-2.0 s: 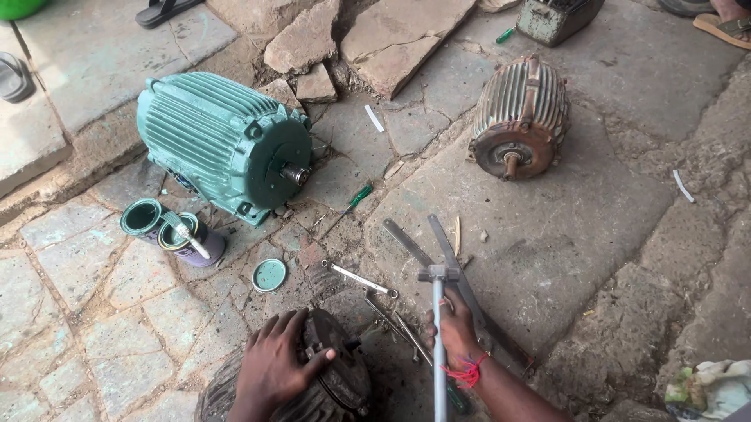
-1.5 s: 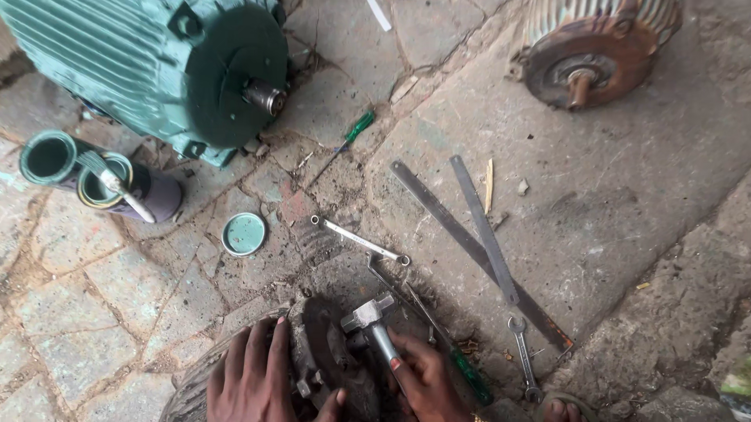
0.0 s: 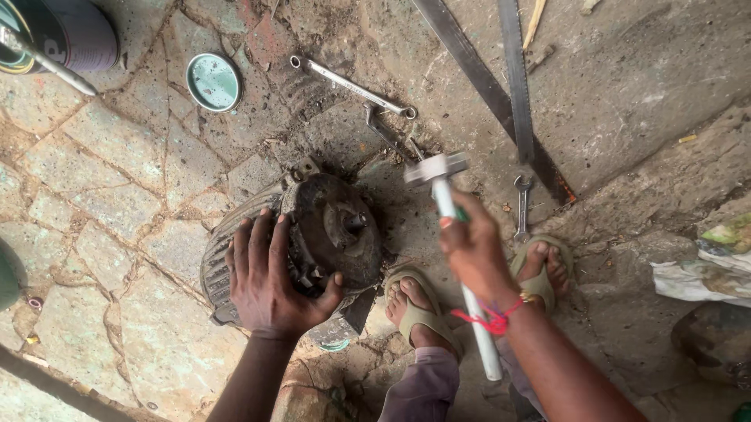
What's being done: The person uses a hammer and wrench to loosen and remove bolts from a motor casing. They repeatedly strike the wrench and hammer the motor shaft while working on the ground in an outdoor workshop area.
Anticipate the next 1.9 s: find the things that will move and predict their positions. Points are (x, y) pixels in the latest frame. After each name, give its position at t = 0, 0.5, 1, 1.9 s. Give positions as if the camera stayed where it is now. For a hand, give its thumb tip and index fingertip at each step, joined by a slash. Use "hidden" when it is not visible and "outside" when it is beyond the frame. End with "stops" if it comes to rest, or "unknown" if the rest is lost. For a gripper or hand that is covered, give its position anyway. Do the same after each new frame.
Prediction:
metal-handled hammer: (459, 252) (460, 288) (436, 311) (443, 315)
right hand: (448, 228)/(451, 199) (445, 258)/(447, 233) (427, 290)/(434, 251) (430, 288)/(435, 254)

